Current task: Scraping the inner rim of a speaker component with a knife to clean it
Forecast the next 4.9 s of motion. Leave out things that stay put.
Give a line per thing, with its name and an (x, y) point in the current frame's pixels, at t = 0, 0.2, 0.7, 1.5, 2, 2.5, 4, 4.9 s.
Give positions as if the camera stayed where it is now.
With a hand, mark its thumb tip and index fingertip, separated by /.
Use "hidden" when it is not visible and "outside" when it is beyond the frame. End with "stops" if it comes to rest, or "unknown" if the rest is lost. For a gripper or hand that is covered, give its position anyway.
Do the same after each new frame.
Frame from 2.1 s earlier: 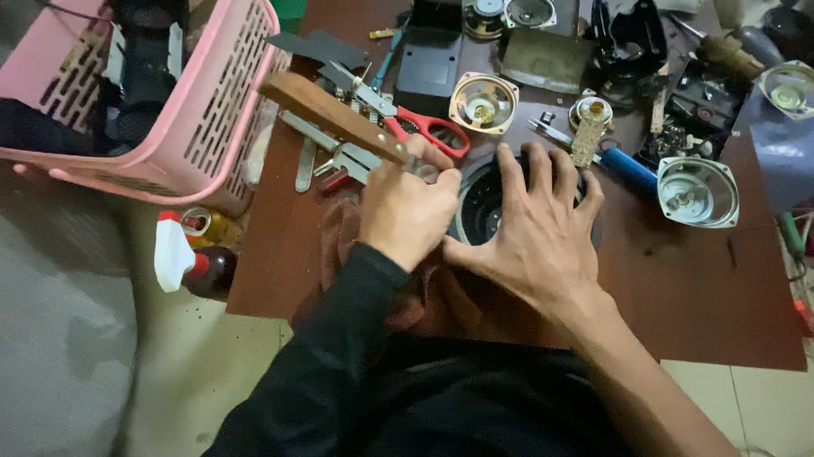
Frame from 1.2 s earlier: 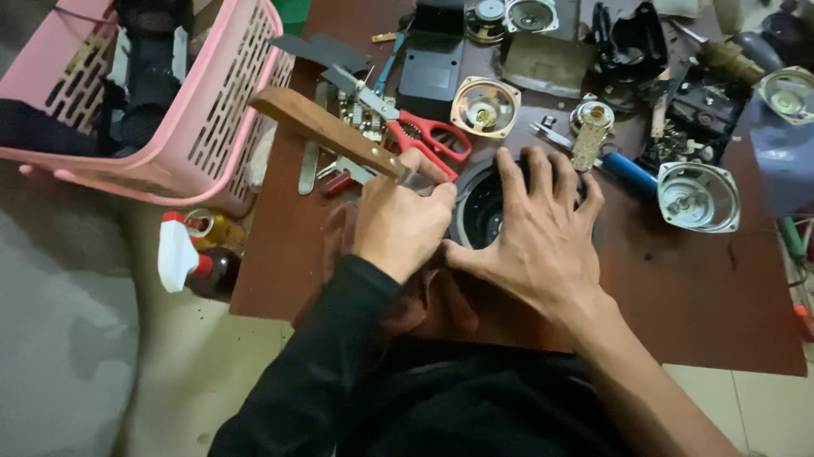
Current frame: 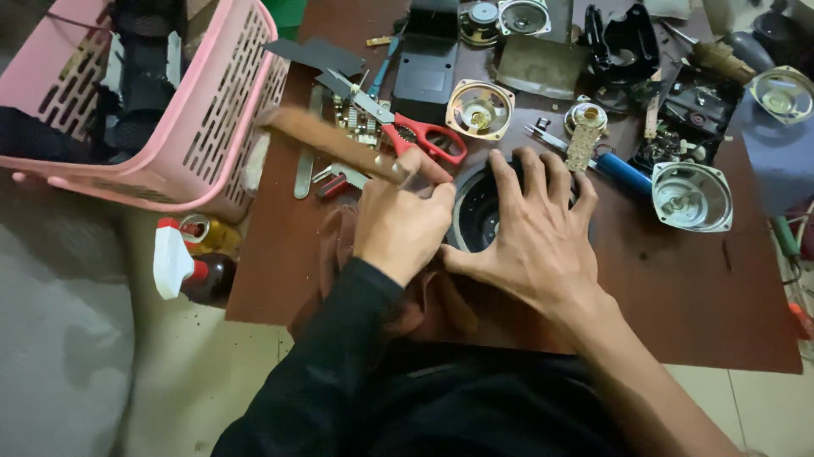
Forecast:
wooden-handled knife: (357, 155) (367, 144) (360, 225) (420, 267) (435, 200) (459, 187) (288, 172) (287, 185)
left hand: (440, 189)/(441, 190) (442, 187)/(443, 183) (436, 184)/(433, 181) (407, 198)/(400, 168) (435, 196)/(412, 207) (457, 182)/(421, 187) (447, 173)/(442, 178) (471, 172)/(425, 179)
right hand: (446, 256)/(493, 155) (445, 256)/(490, 156) (441, 253)/(495, 155) (437, 249)/(499, 156) (433, 230)/(522, 153) (430, 226)/(522, 152) stops

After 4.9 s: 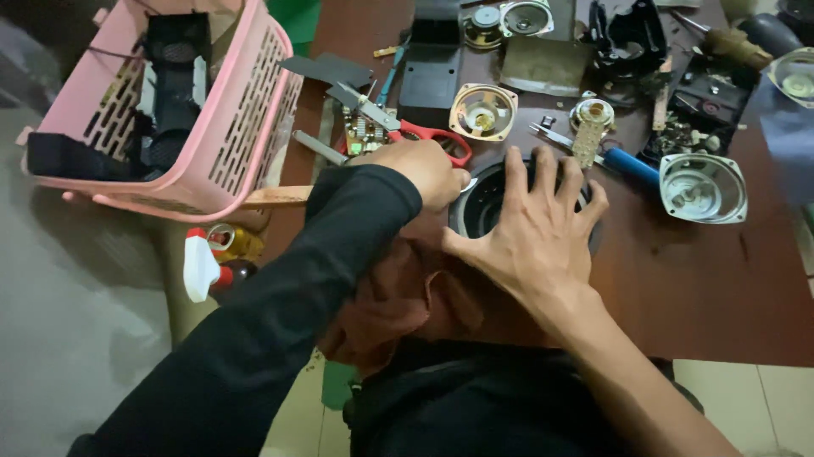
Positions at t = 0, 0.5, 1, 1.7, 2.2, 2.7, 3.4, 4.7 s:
wooden-handled knife: (298, 194) (290, 191) (312, 195) (303, 197) (337, 197) (330, 207) (343, 208) (349, 251)
left hand: (470, 174)/(429, 182) (463, 181)/(424, 190) (482, 165)/(440, 169) (467, 179)/(437, 193) (463, 166)/(455, 176) (455, 170)/(442, 186) (472, 168)/(452, 178) (442, 200)/(449, 207)
right hand: (431, 227)/(514, 151) (435, 228)/(513, 151) (441, 224)/(512, 151) (429, 231)/(519, 150) (452, 222)/(522, 155) (453, 223)/(525, 150) (457, 215)/(524, 153) (467, 217)/(538, 150)

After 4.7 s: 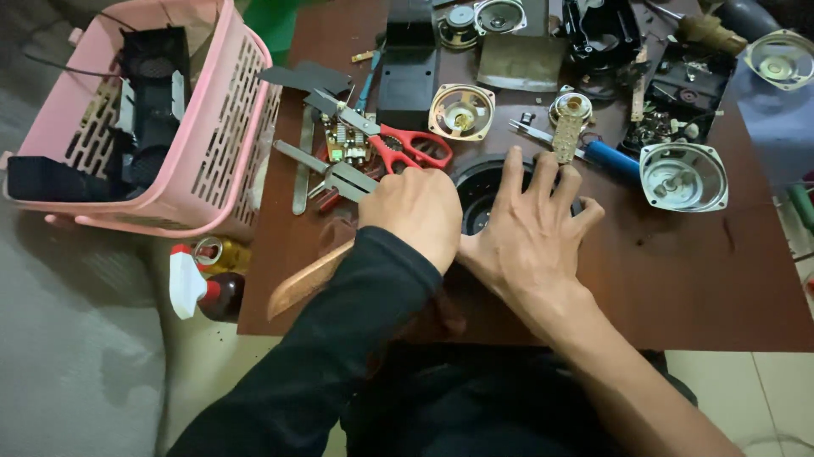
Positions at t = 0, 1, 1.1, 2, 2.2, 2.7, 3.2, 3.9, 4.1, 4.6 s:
wooden-handled knife: (334, 260) (367, 202) (371, 198) (369, 195) (352, 195) (362, 200) (372, 190) (377, 190) (347, 209) (372, 208)
left hand: (425, 204)/(433, 210) (468, 171)/(469, 185) (472, 169)/(472, 183) (473, 163)/(475, 178) (456, 164)/(455, 181) (459, 167)/(463, 182) (481, 158)/(475, 182) (480, 157)/(485, 175) (459, 172)/(451, 182) (467, 166)/(469, 179)
right hand: (451, 219)/(519, 148) (479, 218)/(525, 153) (479, 221)/(524, 153) (480, 215)/(521, 148) (473, 222)/(524, 148) (469, 216)/(516, 147) (475, 219)/(514, 145) (479, 205)/(514, 141) (457, 223)/(515, 141) (480, 171)/(515, 144)

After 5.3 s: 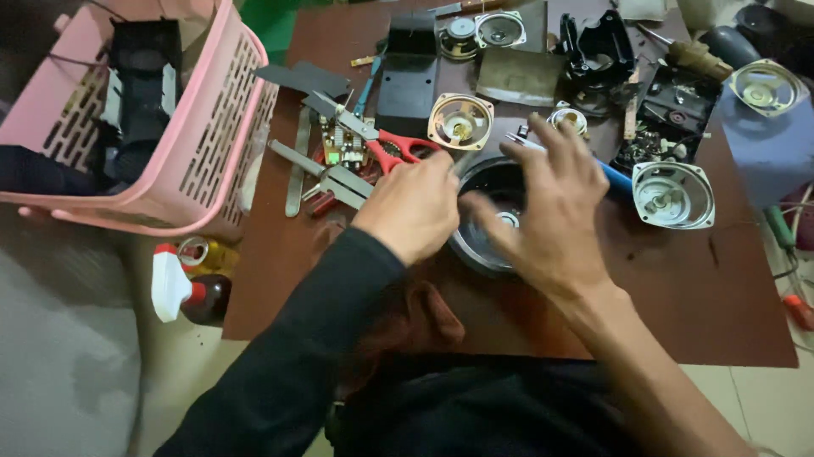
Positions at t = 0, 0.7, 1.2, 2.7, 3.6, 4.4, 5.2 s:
wooden-handled knife: (459, 165) (419, 184) (371, 220) (541, 260) (468, 176) (450, 157) (472, 169)
left hand: (447, 179)/(441, 191) (358, 189)/(358, 207) (447, 179)/(458, 178) (541, 200)/(554, 178) (534, 160)/(530, 158) (523, 160)/(524, 154) (520, 164)/(525, 157)
right hand: (467, 201)/(503, 145) (565, 146)/(555, 182) (507, 173)/(522, 131) (562, 215)/(571, 184) (562, 215)/(574, 193) stops

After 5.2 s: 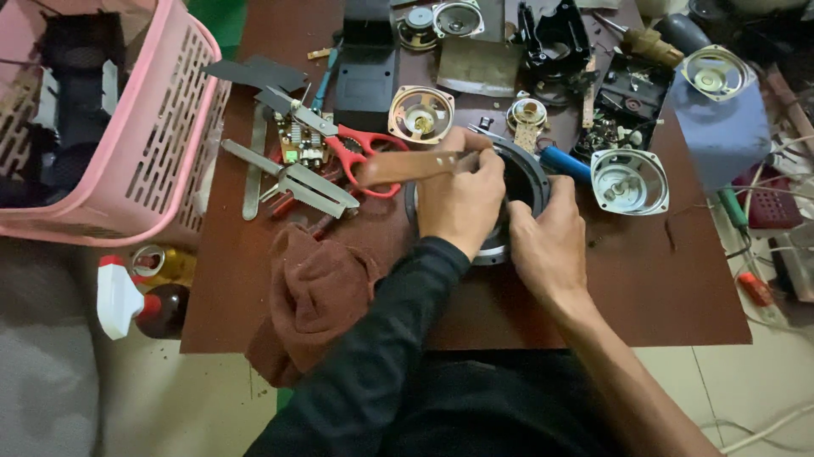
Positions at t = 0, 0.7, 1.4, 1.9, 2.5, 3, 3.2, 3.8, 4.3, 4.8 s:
wooden-handled knife: (432, 164) (437, 163) (442, 162) (443, 163) (443, 165) (406, 167) (333, 166) (310, 177) (300, 168) (301, 173)
left hand: (480, 157)/(485, 150) (486, 153)/(493, 150) (486, 152)/(488, 150) (493, 156)/(498, 153) (494, 151)/(499, 149) (470, 151)/(475, 146) (415, 169)/(416, 161) (401, 182)/(394, 181) stops
right hand: (524, 206)/(537, 184) (521, 204)/(536, 183) (520, 204)/(535, 182) (523, 206)/(537, 183) (522, 203)/(537, 180) (509, 195)/(515, 168) (501, 179)/(509, 131) (402, 220)/(475, 138) stops

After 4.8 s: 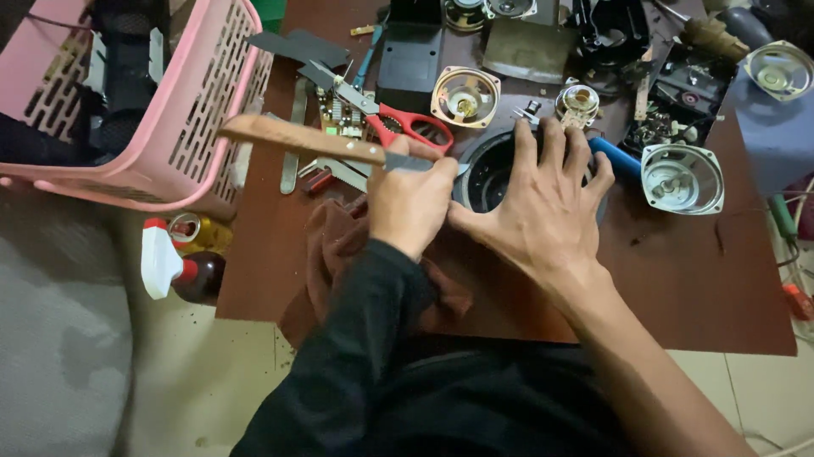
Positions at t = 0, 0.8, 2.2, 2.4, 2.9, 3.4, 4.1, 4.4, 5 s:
wooden-handled knife: (346, 149) (358, 121) (360, 111) (374, 102) (480, 220) (537, 224) (553, 256) (565, 260) (588, 240)
left hand: (445, 165)/(436, 168) (450, 152)/(443, 147) (455, 153)/(450, 151) (456, 147)/(454, 143) (496, 164)/(499, 158) (550, 154)/(550, 153) (552, 198)/(567, 170) (543, 183)/(563, 164) (541, 173)/(566, 157)
right hand: (443, 207)/(522, 122) (446, 212)/(517, 121) (453, 218)/(516, 121) (449, 214)/(517, 120) (512, 183)/(595, 149) (575, 192)/(584, 171) (580, 194)/(589, 182) (579, 196)/(591, 181) (583, 193)/(595, 178)

